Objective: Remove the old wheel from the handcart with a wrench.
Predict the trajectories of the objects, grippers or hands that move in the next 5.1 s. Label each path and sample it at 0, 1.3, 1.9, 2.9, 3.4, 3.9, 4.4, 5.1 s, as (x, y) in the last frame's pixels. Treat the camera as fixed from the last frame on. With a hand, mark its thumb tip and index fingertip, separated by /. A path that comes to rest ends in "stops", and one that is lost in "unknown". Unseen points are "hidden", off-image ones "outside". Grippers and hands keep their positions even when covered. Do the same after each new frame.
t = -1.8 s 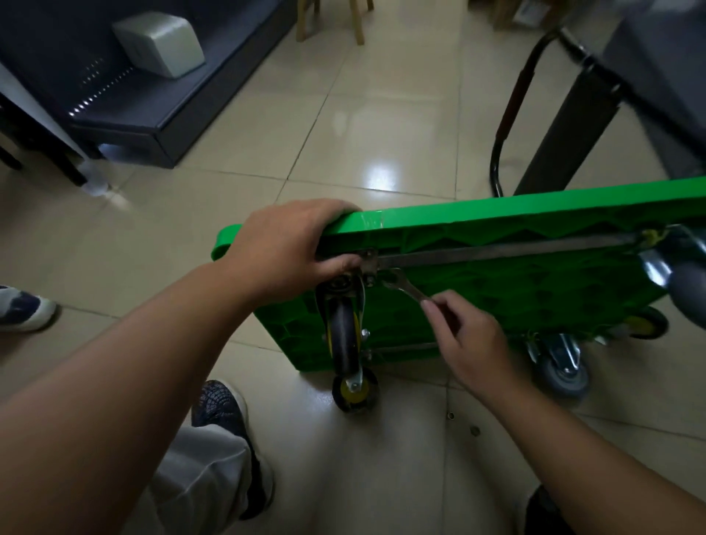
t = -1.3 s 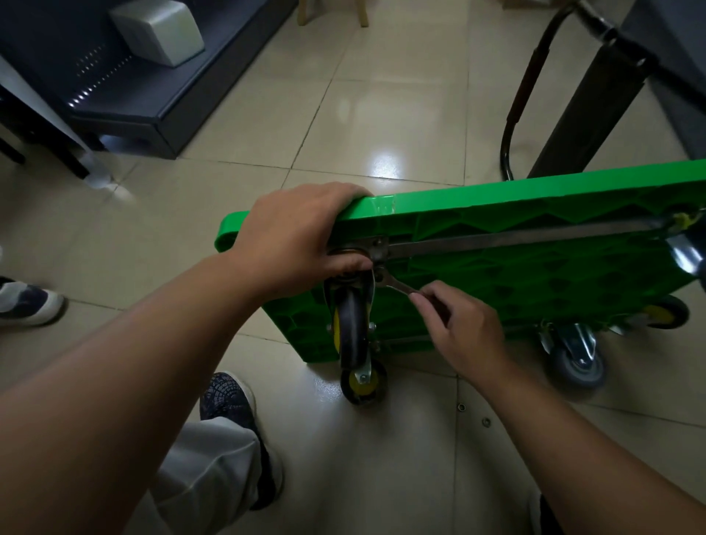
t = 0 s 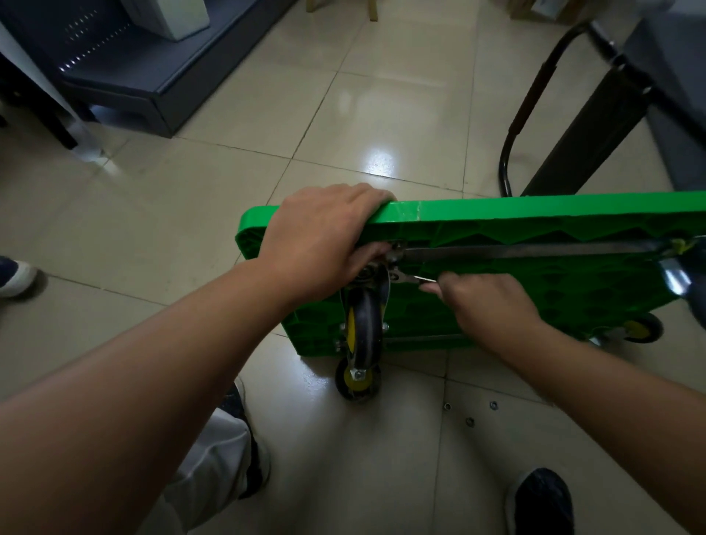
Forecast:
silver open-ended wrench: (428, 281) (401, 302) (414, 294) (407, 311) (410, 294) (425, 275) (439, 301) (419, 285)
right hand: (429, 292)/(448, 293) (400, 298)/(400, 329) (411, 292)/(429, 324) (407, 308)/(415, 343) (406, 289)/(420, 322) (429, 255)/(450, 275) (436, 299)/(434, 312) (420, 284)/(431, 299)

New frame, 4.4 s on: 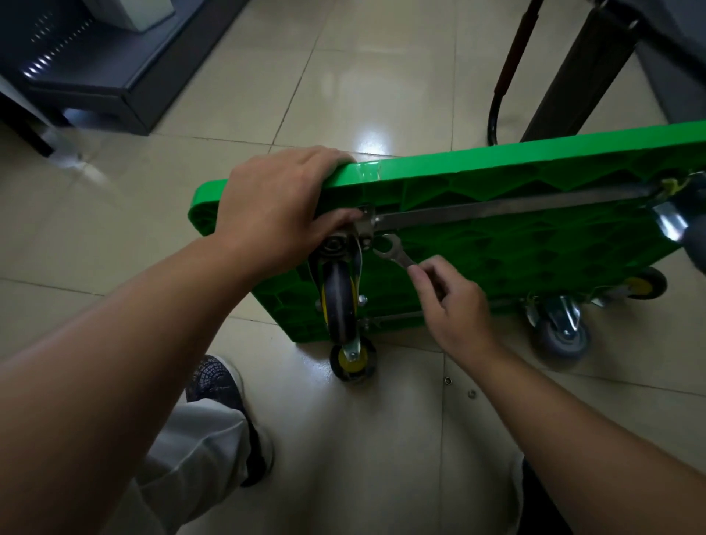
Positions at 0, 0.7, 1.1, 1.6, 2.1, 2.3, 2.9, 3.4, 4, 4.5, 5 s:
silver open-ended wrench: (418, 271) (399, 257) (404, 246) (423, 254) (392, 295) (385, 284) (385, 273) (398, 253) (423, 242) (381, 278) (391, 262)
right hand: (414, 269)/(415, 284) (398, 256)/(413, 271) (395, 232)/(428, 243) (417, 250)/(463, 275) (388, 291)/(397, 328) (381, 280)/(388, 318) (382, 272)/(387, 304) (391, 253)/(427, 279) (411, 238)/(465, 259) (377, 273)/(384, 309) (386, 261)/(406, 295)

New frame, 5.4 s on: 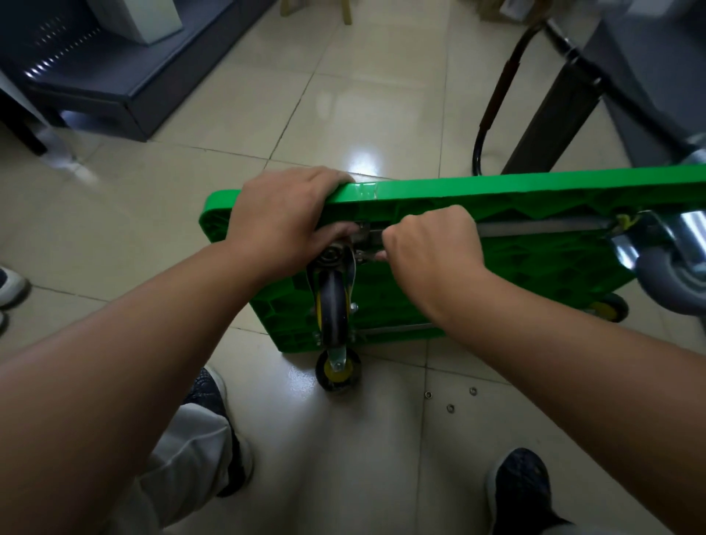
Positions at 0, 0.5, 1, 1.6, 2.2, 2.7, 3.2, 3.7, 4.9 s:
silver open-ended wrench: (386, 255) (412, 287) (372, 282) (393, 269) (427, 278) (374, 294) (366, 288) (388, 273) (379, 291)
right hand: (389, 235)/(408, 251) (405, 282)/(424, 319) (365, 277)/(372, 306) (378, 270)/(415, 290) (408, 275)/(454, 302) (369, 287)/(377, 323) (360, 283)/(361, 318) (379, 274)/(414, 302) (371, 285)/(381, 323)

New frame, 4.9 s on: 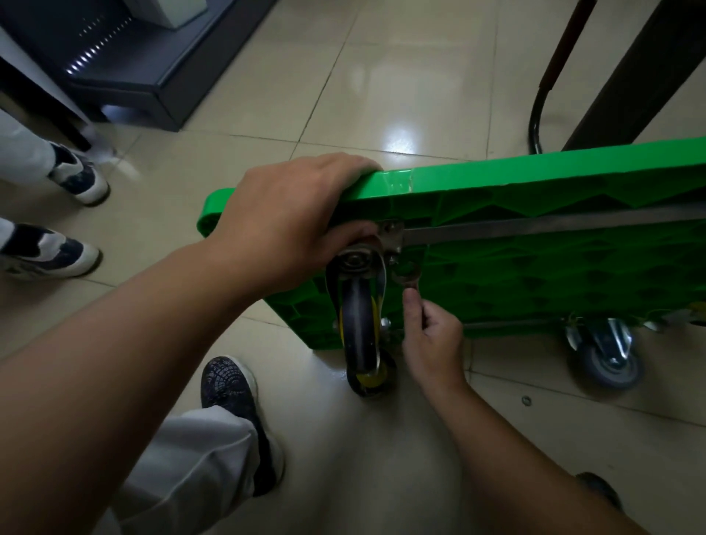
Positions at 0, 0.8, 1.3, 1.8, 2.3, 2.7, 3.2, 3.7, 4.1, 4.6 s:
silver open-ended wrench: (415, 298) (396, 289) (435, 267) (477, 289) (405, 295) (424, 278) (434, 254) (417, 309) (404, 289) (429, 261)
right hand: (406, 290)/(418, 335) (387, 285)/(388, 325) (417, 256)/(473, 276) (452, 279)/(500, 329) (397, 287)/(411, 329) (407, 277)/(442, 310) (404, 239)/(468, 245) (409, 299)/(423, 349) (393, 279)/(406, 322) (401, 250)/(470, 266)

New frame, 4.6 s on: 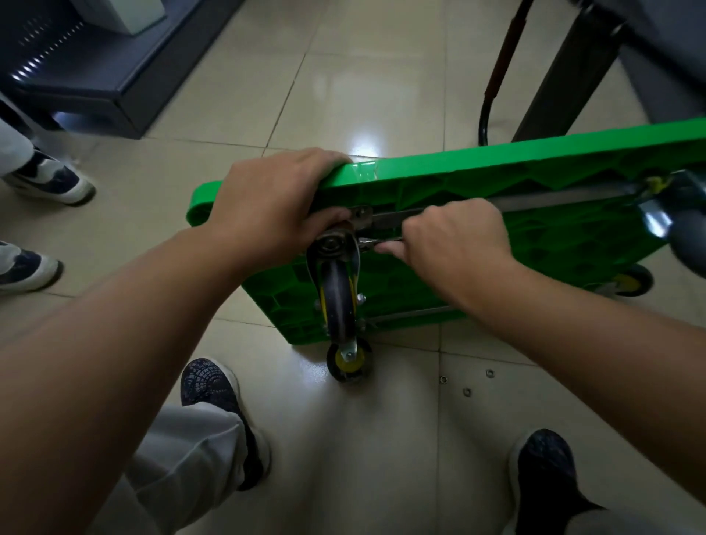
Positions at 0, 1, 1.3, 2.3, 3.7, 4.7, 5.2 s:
silver open-ended wrench: (395, 240) (379, 270) (393, 256) (385, 272) (455, 251) (417, 393) (420, 398)
right hand: (371, 232)/(429, 243) (373, 266)/(378, 274) (388, 257)/(412, 265) (384, 273)/(396, 287) (448, 242)/(460, 266) (428, 414)/(422, 407) (430, 415)/(429, 416)

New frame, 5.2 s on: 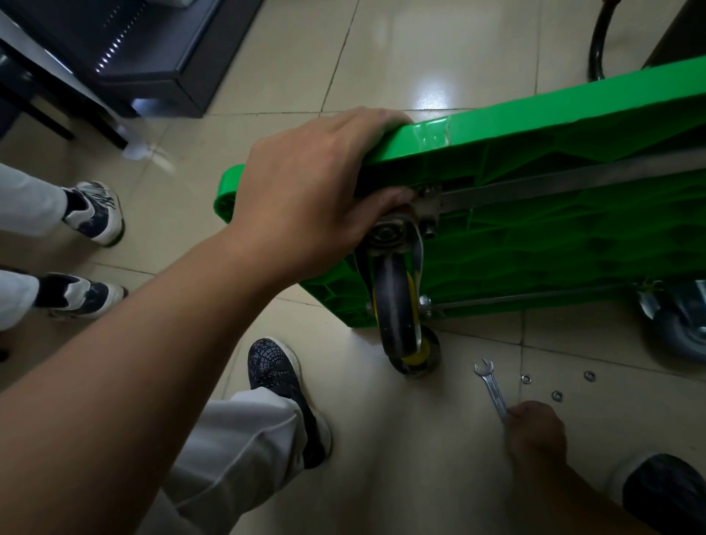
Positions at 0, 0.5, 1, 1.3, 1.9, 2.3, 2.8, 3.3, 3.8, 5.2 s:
silver open-ended wrench: (496, 397) (499, 419) stops
small steel hex nut: (429, 228) (429, 228) (433, 233) (428, 225) (427, 232) (430, 236) (429, 234) (428, 231) (429, 235) (547, 400)
right hand: (507, 418)/(507, 419) (488, 349)/(484, 360) (444, 232)/(422, 258) (430, 229)/(419, 249) (422, 232)/(434, 246) (424, 252)/(440, 250) (431, 257)/(433, 239) (430, 241)/(441, 246) (425, 246)/(438, 241) (544, 400)/(550, 407)

